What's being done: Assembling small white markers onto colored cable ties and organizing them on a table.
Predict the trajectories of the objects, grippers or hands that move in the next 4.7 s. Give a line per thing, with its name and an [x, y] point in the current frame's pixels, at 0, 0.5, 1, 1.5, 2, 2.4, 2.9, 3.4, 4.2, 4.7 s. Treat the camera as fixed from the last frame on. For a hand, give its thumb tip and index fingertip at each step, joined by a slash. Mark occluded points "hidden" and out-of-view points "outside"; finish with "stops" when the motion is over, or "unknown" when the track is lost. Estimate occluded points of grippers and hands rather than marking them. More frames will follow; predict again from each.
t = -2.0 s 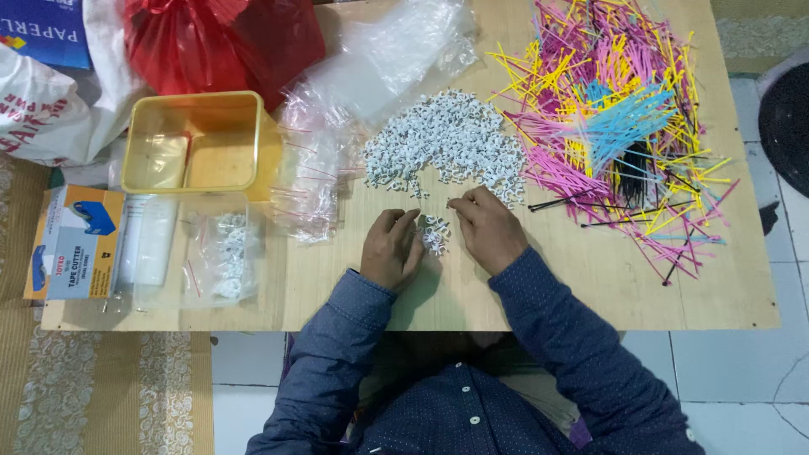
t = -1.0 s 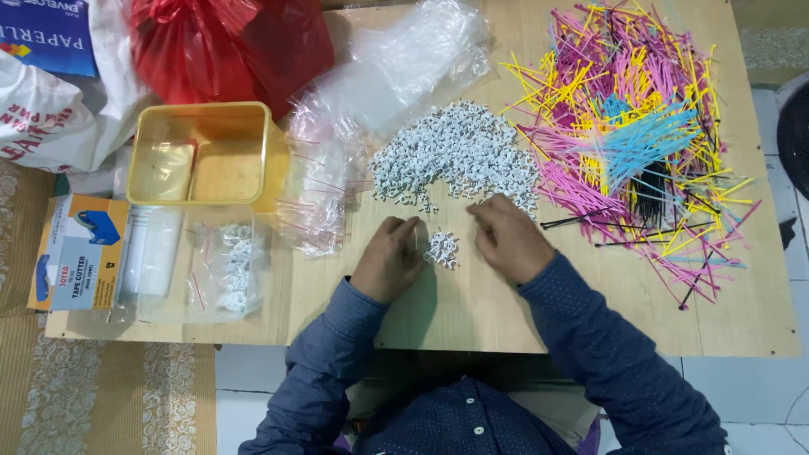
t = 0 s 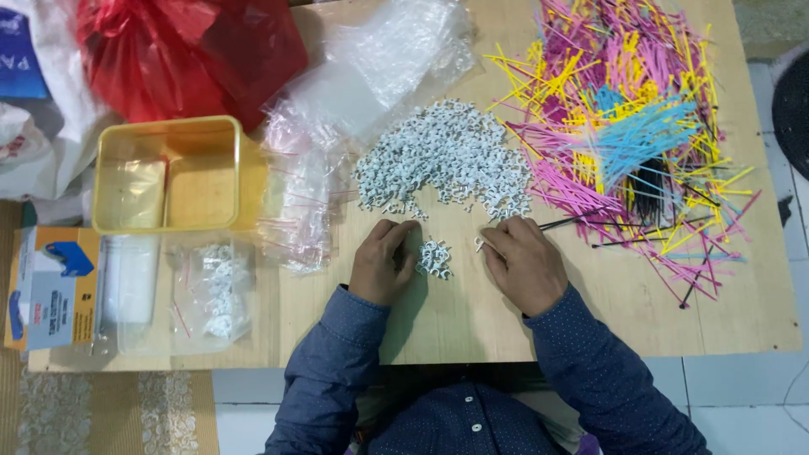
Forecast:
small clear plastic bag: hidden hidden hidden hidden [392, 135] [414, 136] [423, 135] [436, 138] [416, 156] [417, 166]
left hand: [408, 256]/[414, 226] [408, 251]/[414, 224] [353, 161]/[363, 123] [349, 141]/[352, 121] [407, 165]/[404, 165] [431, 193]/[438, 173] [413, 188]/[422, 166] [421, 182]/[426, 176] [407, 176]/[413, 177] [426, 187]/[429, 186]
right hand: [486, 247]/[482, 237] [453, 254]/[450, 243] [420, 192]/[426, 185] [409, 199]/[412, 197] [420, 196]/[417, 162] [427, 197]/[422, 152] [431, 184]/[427, 161] [458, 167]/[445, 151] [439, 183]/[455, 178] [397, 283]/[421, 258]

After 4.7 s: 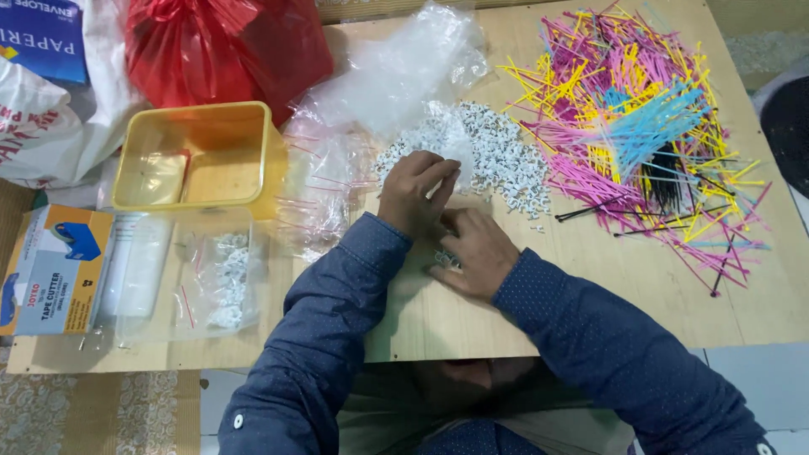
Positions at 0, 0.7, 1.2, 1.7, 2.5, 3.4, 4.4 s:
small clear plastic bag: [445, 147] [452, 153] [453, 151] [456, 150] [462, 157] [474, 170] [472, 166]
small bunch of white markers: [446, 259] [486, 234] [513, 216] [488, 219] [480, 203] hidden hidden
left hand: [454, 168]/[457, 166] [453, 178]/[455, 176] [454, 178]/[453, 176] [461, 184]/[467, 180] [468, 187]/[475, 181] [461, 184]/[467, 178] [463, 198]/[472, 185]
right hand: [422, 269]/[446, 245] [430, 243]/[450, 247] [519, 176]/[503, 193] [483, 195]/[471, 194] [520, 168]/[483, 186] [480, 262]/[470, 237] [482, 249]/[474, 236]

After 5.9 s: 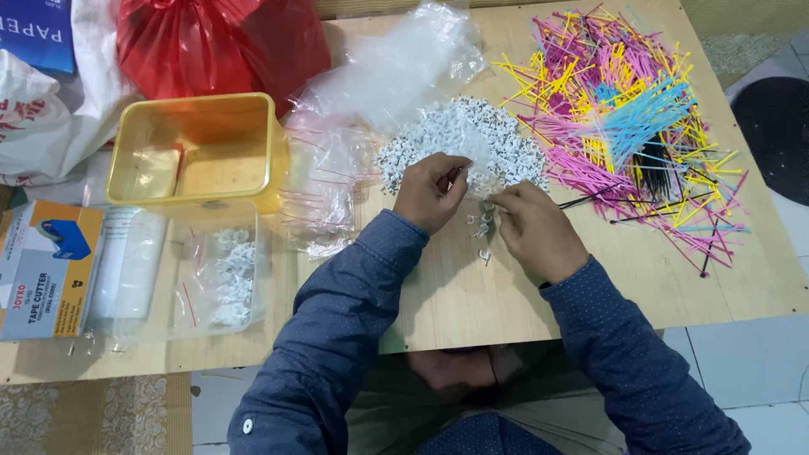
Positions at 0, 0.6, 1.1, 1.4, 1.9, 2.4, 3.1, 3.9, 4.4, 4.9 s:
left hand: [462, 170]/[469, 163] [464, 171]/[472, 166] [464, 172]/[470, 166] [467, 175]/[473, 169] [476, 184]/[476, 172] [468, 186]/[475, 173] [478, 184]/[487, 178] stops
right hand: [500, 218]/[488, 202] [501, 214]/[491, 206] [499, 219]/[485, 205] [461, 254]/[473, 215] [458, 228]/[476, 222] [504, 178]/[502, 201] [531, 155]/[494, 176] [493, 253]/[476, 237] [495, 235]/[486, 215] [499, 237]/[497, 228]

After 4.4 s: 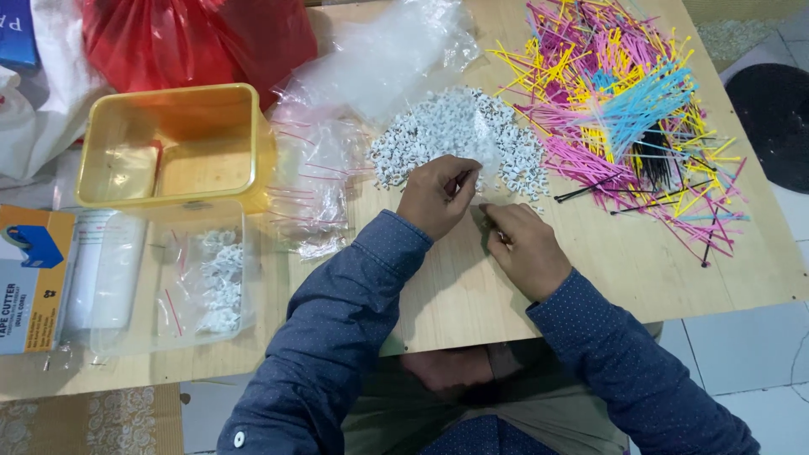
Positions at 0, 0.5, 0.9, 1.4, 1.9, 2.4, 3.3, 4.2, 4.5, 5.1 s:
small clear plastic bag: [480, 149] [480, 151] [480, 151] [480, 155] [479, 154] [479, 154] [479, 154] [480, 152] [484, 160] [499, 166]
left hand: [471, 171]/[478, 166] [473, 175]/[479, 169] [473, 176]/[479, 169] [476, 183]/[480, 176] [477, 184]/[481, 177] [477, 184]/[481, 178] [475, 181]/[480, 174] [475, 184]/[481, 175] [475, 187]/[482, 178] [475, 169]/[502, 125]
right hand: [492, 230]/[482, 210] [496, 233]/[493, 223] [499, 231]/[493, 226] [497, 230]/[495, 218] [473, 236]/[482, 226] [496, 233]/[491, 229] [486, 238]/[484, 238] [484, 216]/[480, 205] [493, 208]/[507, 179] [536, 173]/[526, 166]

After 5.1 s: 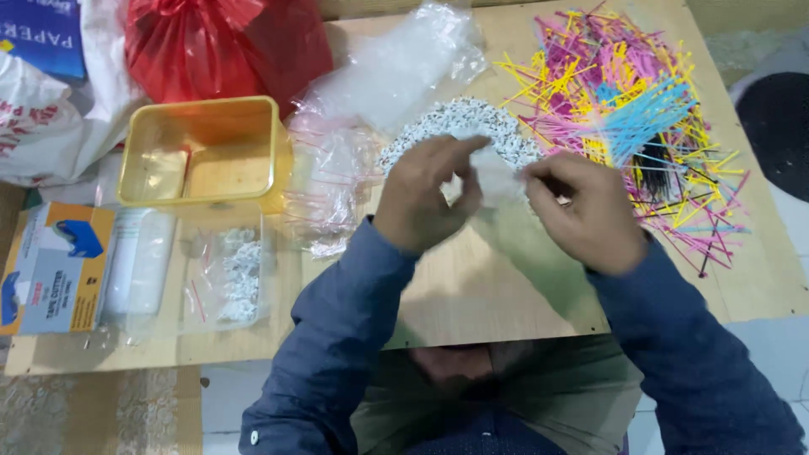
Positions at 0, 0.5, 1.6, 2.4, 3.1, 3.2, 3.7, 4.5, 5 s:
small clear plastic bag: [493, 174] [450, 264] [459, 266] [310, 214] [196, 159] [196, 159] [235, 166] [261, 80] [460, 155]
small bunch of white markers: hidden [438, 214] [455, 266] [276, 245] [178, 165] [178, 165] hidden hidden hidden
left hand: [471, 177]/[494, 138] [469, 273]/[459, 223] [451, 289]/[412, 249] [307, 240]/[256, 196] [244, 194]/[200, 154] [308, 204]/[286, 173] [258, 159]/[257, 152] [232, 88]/[236, 95] [428, 156]/[409, 130]
right hand: [529, 181]/[520, 174] [516, 289]/[513, 267] [469, 315]/[472, 260] [342, 222]/[346, 226] [423, 171]/[423, 164] [446, 189]/[443, 186] [446, 203]/[440, 201] [440, 187]/[432, 182] [486, 151]/[489, 160]

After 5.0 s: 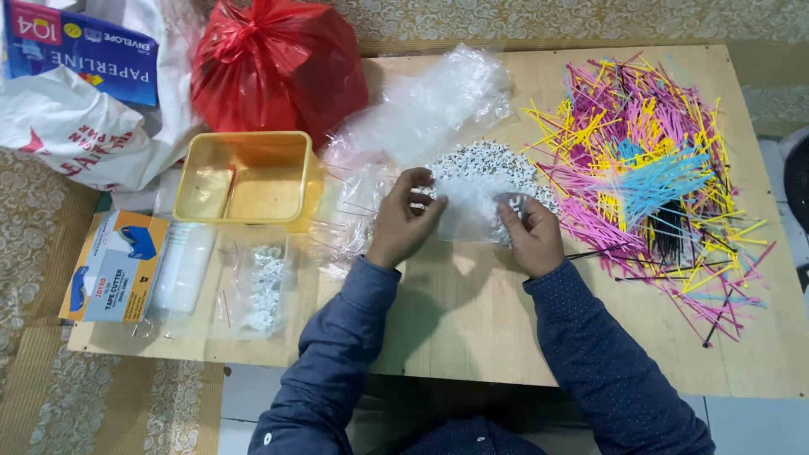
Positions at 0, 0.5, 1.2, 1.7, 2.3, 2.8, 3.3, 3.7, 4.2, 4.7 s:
small clear plastic bag: [470, 209] [483, 209] [487, 195] [487, 191] [493, 155] hidden hidden hidden hidden hidden
small bunch of white markers: hidden [492, 197] [474, 203] hidden hidden hidden hidden hidden hidden hidden
left hand: [443, 201]/[429, 174] [452, 215]/[452, 190] [450, 227]/[448, 192] [461, 229]/[452, 197] [468, 233]/[455, 192] [441, 215]/[432, 185] [456, 231]/[458, 208] [463, 236]/[469, 224] [461, 246]/[472, 238] [424, 220]/[423, 196]
right hand: [500, 201]/[501, 209] [521, 185]/[510, 182] [523, 166]/[519, 167] [515, 133]/[520, 154] [537, 74]/[539, 91] [533, 54]/[528, 65] [497, 229]/[502, 201] [488, 230]/[485, 217] [484, 239]/[480, 229] [487, 243]/[484, 231]

